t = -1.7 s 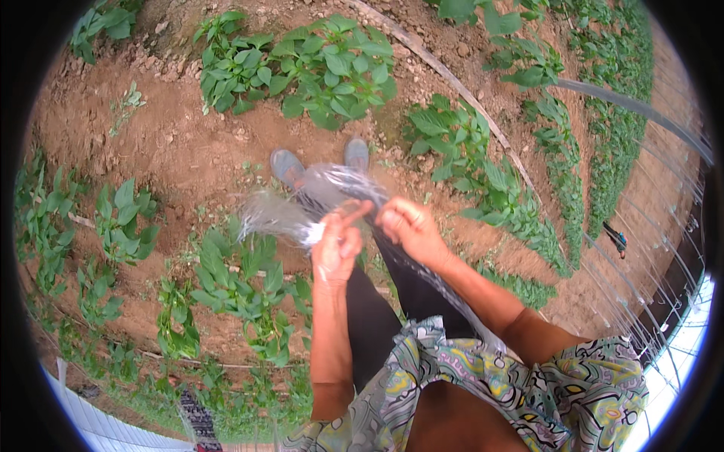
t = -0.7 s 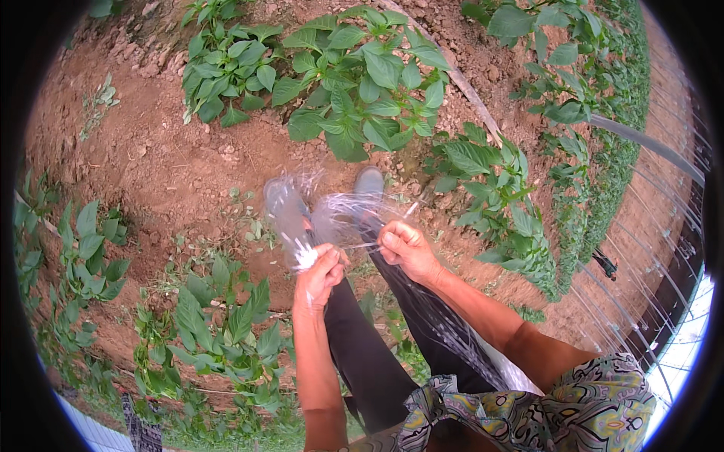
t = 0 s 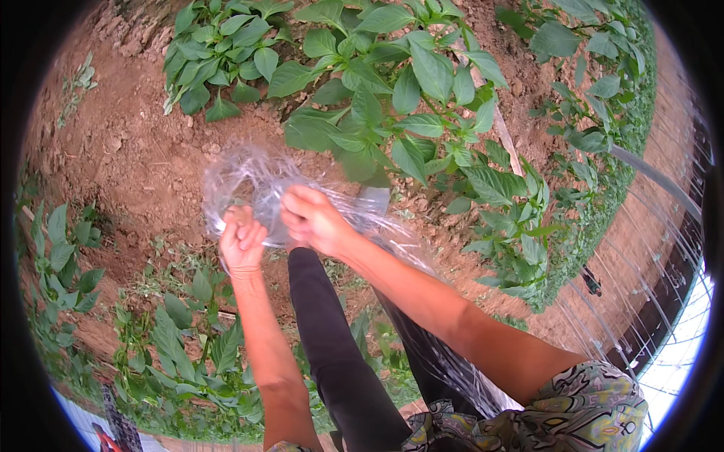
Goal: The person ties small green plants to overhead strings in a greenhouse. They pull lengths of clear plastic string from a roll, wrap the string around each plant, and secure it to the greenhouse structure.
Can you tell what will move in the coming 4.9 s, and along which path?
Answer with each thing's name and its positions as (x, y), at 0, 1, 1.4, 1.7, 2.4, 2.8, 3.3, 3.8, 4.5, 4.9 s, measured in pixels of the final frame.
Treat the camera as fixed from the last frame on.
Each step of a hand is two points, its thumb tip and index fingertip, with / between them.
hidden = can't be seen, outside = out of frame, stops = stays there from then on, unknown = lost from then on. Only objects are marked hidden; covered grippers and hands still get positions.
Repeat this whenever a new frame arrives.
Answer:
bundle of clear plastic strings: (251, 192) (321, 99) (321, 84) (333, 177) (341, 176) (348, 181) (350, 181) (321, 225) hidden hidden
single clear plastic string: (271, 215) hidden hidden hidden hidden hidden (464, 165) (618, 280) hidden hidden
left hand: (234, 209)/(237, 218) (402, 68)/(387, 30) (396, 76)/(404, 62) (377, 71)/(380, 58) (386, 64)/(385, 38) (392, 68)/(393, 54) (386, 56)/(391, 55) (287, 226)/(300, 223) unknown
right hand: (288, 191)/(291, 199) (435, 96)/(425, 90) (454, 120)/(436, 107) (421, 122)/(412, 107) (418, 117)/(412, 100) (409, 133)/(407, 117) (473, 176)/(464, 176) (650, 274)/(637, 246) unknown

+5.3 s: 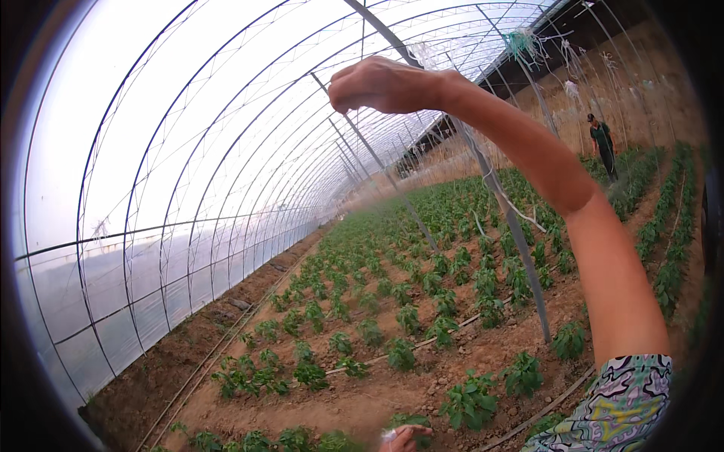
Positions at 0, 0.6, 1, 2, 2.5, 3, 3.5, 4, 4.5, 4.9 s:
bundle of clear plastic strings: (389, 436) (322, 266) (320, 171) (286, 185) (318, 264) (318, 439) outside outside outside outside
single clear plastic string: (353, 141) (303, 121) (309, 97) (293, 94) hidden hidden hidden hidden hidden hidden
left hand: (410, 431)/(413, 429) (295, 219)/(306, 216) (287, 114)/(291, 109) (289, 84)/(288, 79) (283, 86)/(281, 92) (222, 396)/(223, 383) outside outside outside unknown
right hand: (341, 104)/(352, 107) (303, 60)/(294, 65) (305, 61)/(305, 66) (296, 71)/(302, 82) unknown

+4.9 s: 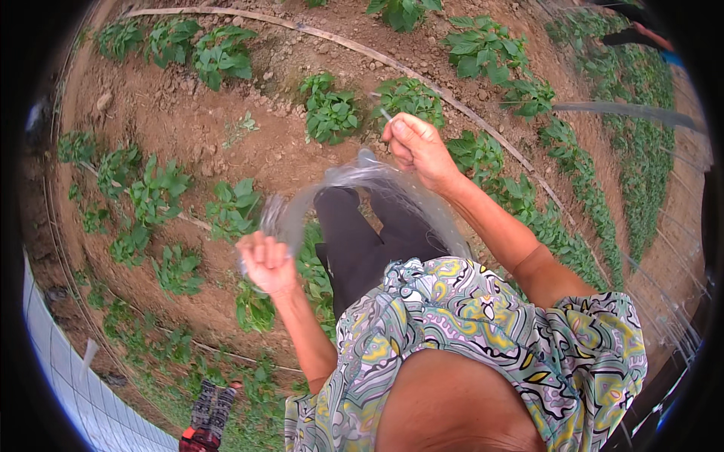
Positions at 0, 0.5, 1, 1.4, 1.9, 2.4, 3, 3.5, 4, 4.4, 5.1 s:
bundle of clear plastic strings: (300, 203) (246, 144) (234, 109) (259, 116) (241, 125) (256, 134) (256, 141) (253, 136) (275, 124) (282, 127) (281, 101)
single clear plastic string: (385, 113) (288, 106) hidden hidden hidden (263, 149) (260, 131) (259, 122) (333, 74) (325, 67) hidden
small leafy pepper plant: (329, 110) (329, 110) (329, 110) (329, 110) (329, 110) (329, 110) (329, 110) (329, 110) (319, 85) (318, 79) (301, 58)
left hand: (238, 246)/(247, 248) (261, 128)/(273, 133) (232, 131)/(223, 136) (243, 120)/(244, 128) (251, 137)/(248, 141) (246, 129)/(242, 134) (222, 119)/(226, 127) (206, 124)/(210, 128) (271, 114)/(271, 116) (309, 102)/(306, 102) (281, 65)/(281, 64)
right hand: (397, 122)/(389, 139) (290, 162)/(298, 163) (240, 129)/(230, 129) (250, 144)/(246, 146) (258, 137)/(256, 132) (278, 159)/(274, 157) (371, 230)/(367, 229) (345, 141)/(351, 139) (322, 87)/(319, 91) (316, 79)/(314, 83) (306, 132)/(326, 123)

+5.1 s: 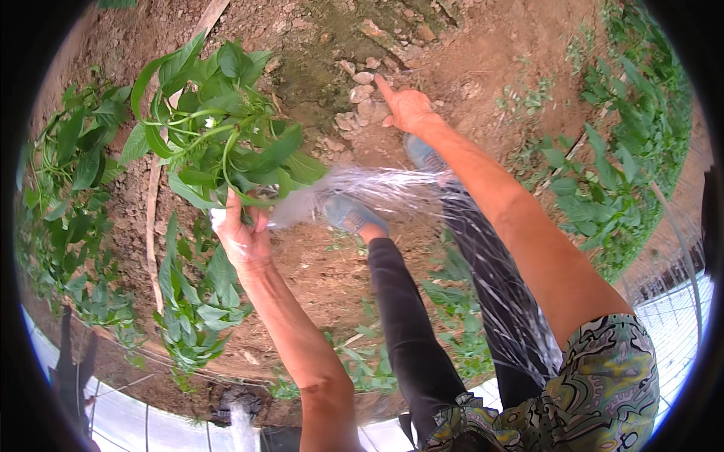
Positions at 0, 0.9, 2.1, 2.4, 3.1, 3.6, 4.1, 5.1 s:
bundle of clear plastic strings: (322, 190) (310, 189) (282, 200) (316, 236) (440, 380) outside outside outside
small leafy pepper plant: (221, 130) (212, 136) (220, 117) (257, 106) (344, 74) stops
left hand: (233, 191)/(232, 185) (221, 203)/(221, 201) (245, 193)/(235, 183) (277, 280)/(266, 261) (418, 420)/(423, 404) outside outside outside
right hand: (385, 122)/(378, 79) (276, 113)/(274, 96) (277, 109)/(265, 82) (298, 94)/(282, 62) (398, 71)/(392, 58) (626, 152)/(628, 153) (465, 354)/(466, 353) (180, 382)/(180, 384)

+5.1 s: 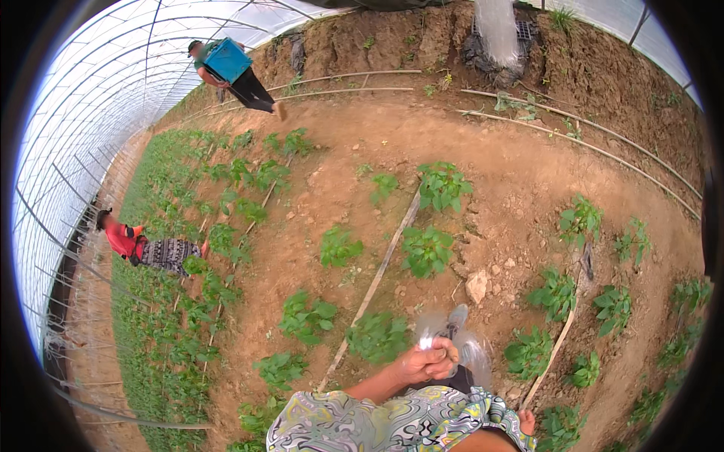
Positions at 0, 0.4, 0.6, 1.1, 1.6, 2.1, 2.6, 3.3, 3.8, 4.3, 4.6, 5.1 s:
bundle of clear plastic strings: (447, 342) (428, 264) (432, 229) (452, 168) (461, 183) (461, 257) (456, 310) (472, 305) (455, 326) (443, 416) (453, 373) (467, 302)
left hand: (436, 353)/(448, 361) (434, 274)/(448, 280) (432, 237)/(447, 242) (459, 170)/(470, 169) (449, 212)/(455, 204) (438, 312)/(449, 310) (441, 341)/(446, 346) (464, 307)/(453, 298) (447, 308)/(446, 300) (438, 405)/(449, 407) (453, 405)/(460, 409) (459, 398)/(465, 400)
right hand: (521, 411)/(519, 416) (536, 384)/(533, 388) (539, 343)/(536, 347) (545, 241)/(547, 244) (485, 34)/(455, 5) outside outside (422, 236)/(411, 238) (437, 312)/(419, 323) (444, 402)/(437, 396) (444, 365)/(439, 358) (502, 236)/(506, 235)

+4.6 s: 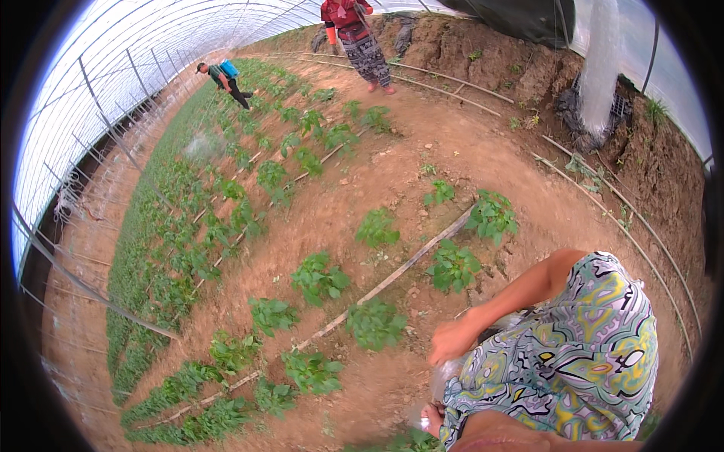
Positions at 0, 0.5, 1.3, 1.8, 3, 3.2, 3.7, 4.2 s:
bundle of clear plastic strings: (441, 379) (483, 321) (465, 376) (439, 412) outside outside outside (301, 451)
single clear plastic string: hidden hidden hidden hidden outside (253, 446) (280, 445) outside
left hand: (427, 407)/(431, 414) (437, 403)/(440, 407) (534, 397)/(538, 395) (513, 449)/(516, 444) outside outside outside outside
right hand: (444, 364)/(442, 357) (535, 279)/(538, 279) (543, 263)/(547, 264) (491, 276)/(495, 276) outside (234, 435)/(234, 434) outside outside

